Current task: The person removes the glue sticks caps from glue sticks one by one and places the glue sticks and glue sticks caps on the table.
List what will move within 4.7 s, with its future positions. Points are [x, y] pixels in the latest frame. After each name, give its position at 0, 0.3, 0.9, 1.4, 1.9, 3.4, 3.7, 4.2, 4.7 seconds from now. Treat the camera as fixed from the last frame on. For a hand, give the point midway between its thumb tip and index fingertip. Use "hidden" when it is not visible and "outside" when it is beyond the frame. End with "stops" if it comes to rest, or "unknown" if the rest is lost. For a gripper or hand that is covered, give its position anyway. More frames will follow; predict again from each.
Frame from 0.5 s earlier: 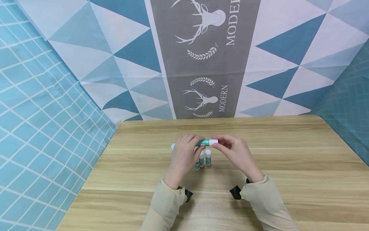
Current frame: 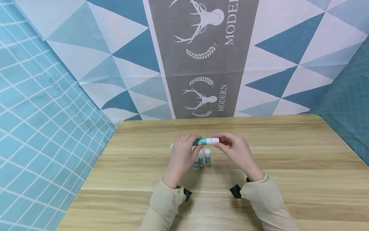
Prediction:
green glue stick: [202, 142] [199, 139] [179, 132] [171, 130] [164, 136] [168, 158] stops
white glue stick cap: [215, 141] [217, 140] [226, 134] [235, 133] [238, 137] [247, 155] [246, 157] stops
left hand: [199, 143] [196, 141] [178, 133] [168, 131] [159, 135] [163, 156] stops
right hand: [211, 141] [212, 140] [222, 135] [231, 133] [235, 138] [245, 160] [244, 162] [244, 164] [244, 165]

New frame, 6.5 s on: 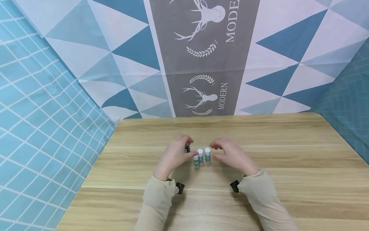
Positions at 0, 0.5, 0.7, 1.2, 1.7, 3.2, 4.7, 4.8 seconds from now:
green glue stick: [208, 157] [208, 157] [208, 158] [210, 153] [205, 149] [200, 145] [190, 140] [189, 141]
white glue stick cap: [208, 150] [208, 150] [208, 151] [213, 146] [213, 144] [210, 143] [223, 136] [224, 136]
left hand: [193, 149] [197, 153] [198, 153] [204, 154] [206, 150] [201, 146] [189, 141] [188, 141]
right hand: [208, 152] [203, 153] [203, 153] [208, 148] [209, 145] [207, 145] [220, 138] [220, 138]

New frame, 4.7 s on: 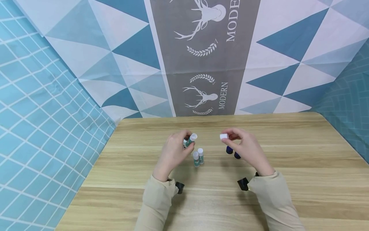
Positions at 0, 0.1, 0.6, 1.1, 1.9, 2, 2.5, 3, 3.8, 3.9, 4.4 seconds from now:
green glue stick: [190, 140] [189, 141] [189, 145] [187, 149] [190, 157] stops
white glue stick cap: [224, 136] [224, 136] [228, 141] [228, 149] [224, 155] [224, 155] [225, 157] [225, 157] [226, 157] [226, 157] hidden
left hand: [189, 140] [188, 141] [186, 146] [184, 150] [184, 154] [185, 155] [185, 155] [186, 155] [185, 154] [185, 154] [187, 150]
right hand: [220, 137] [221, 137] [224, 142] [225, 149] [222, 156] [222, 157] [222, 158] [222, 160] [222, 157] [222, 155] [210, 151]

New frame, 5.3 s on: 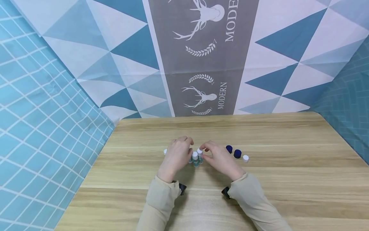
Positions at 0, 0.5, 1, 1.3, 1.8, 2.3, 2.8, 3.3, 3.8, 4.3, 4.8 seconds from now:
green glue stick: [200, 159] [201, 159] [202, 158] [203, 153] [202, 150] [203, 147] [201, 141] stops
white glue stick cap: [199, 151] [200, 152] [203, 150] [206, 147] [207, 146] [209, 144] [210, 140] stops
left hand: [188, 148] [187, 147] [191, 147] [197, 151] [201, 150] [203, 149] [201, 142] stops
right hand: [197, 154] [197, 155] [198, 151] [201, 148] [201, 146] [203, 145] [207, 142] stops

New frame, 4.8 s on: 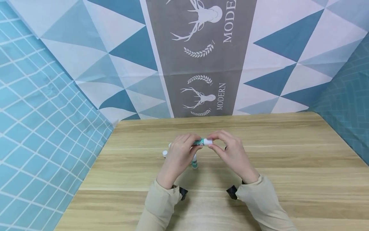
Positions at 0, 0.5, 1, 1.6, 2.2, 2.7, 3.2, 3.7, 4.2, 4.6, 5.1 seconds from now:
green glue stick: [199, 142] [198, 143] [198, 143] [198, 145] [197, 146] [195, 141] [188, 138] [184, 143] [181, 148] [179, 153] [182, 160]
white glue stick cap: [208, 142] [208, 143] [208, 143] [208, 144] [208, 145] [215, 138] [221, 137] [225, 143] [232, 152] [234, 156] [232, 160]
left hand: [199, 145] [198, 145] [198, 146] [197, 148] [197, 149] [193, 144] [187, 138] [183, 144] [178, 149] [174, 154] [176, 154]
right hand: [205, 144] [206, 145] [206, 145] [205, 147] [206, 149] [212, 141] [218, 136] [221, 144] [228, 154] [232, 156] [231, 160]

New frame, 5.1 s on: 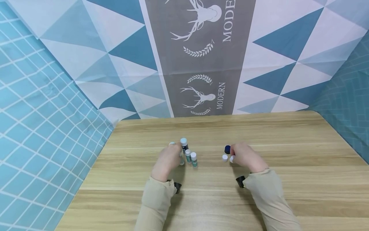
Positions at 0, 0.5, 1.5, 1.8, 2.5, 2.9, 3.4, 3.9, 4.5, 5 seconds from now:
green glue stick: [195, 162] [195, 162] [195, 162] [195, 162] [195, 162] [195, 162] [195, 163] [198, 164] [195, 153] [196, 144]
white glue stick cap: [194, 155] [194, 155] [194, 155] [194, 155] [194, 155] [194, 155] [193, 156] [197, 157] [202, 148] [205, 142]
left hand: [176, 154] [176, 155] [176, 155] [177, 153] [178, 149] [180, 151] [181, 152] [181, 152] [193, 156] [193, 146]
right hand: [231, 159] [230, 162] [230, 163] [231, 161] [207, 155] [194, 155] [190, 157] [192, 159] [198, 150] [203, 143]

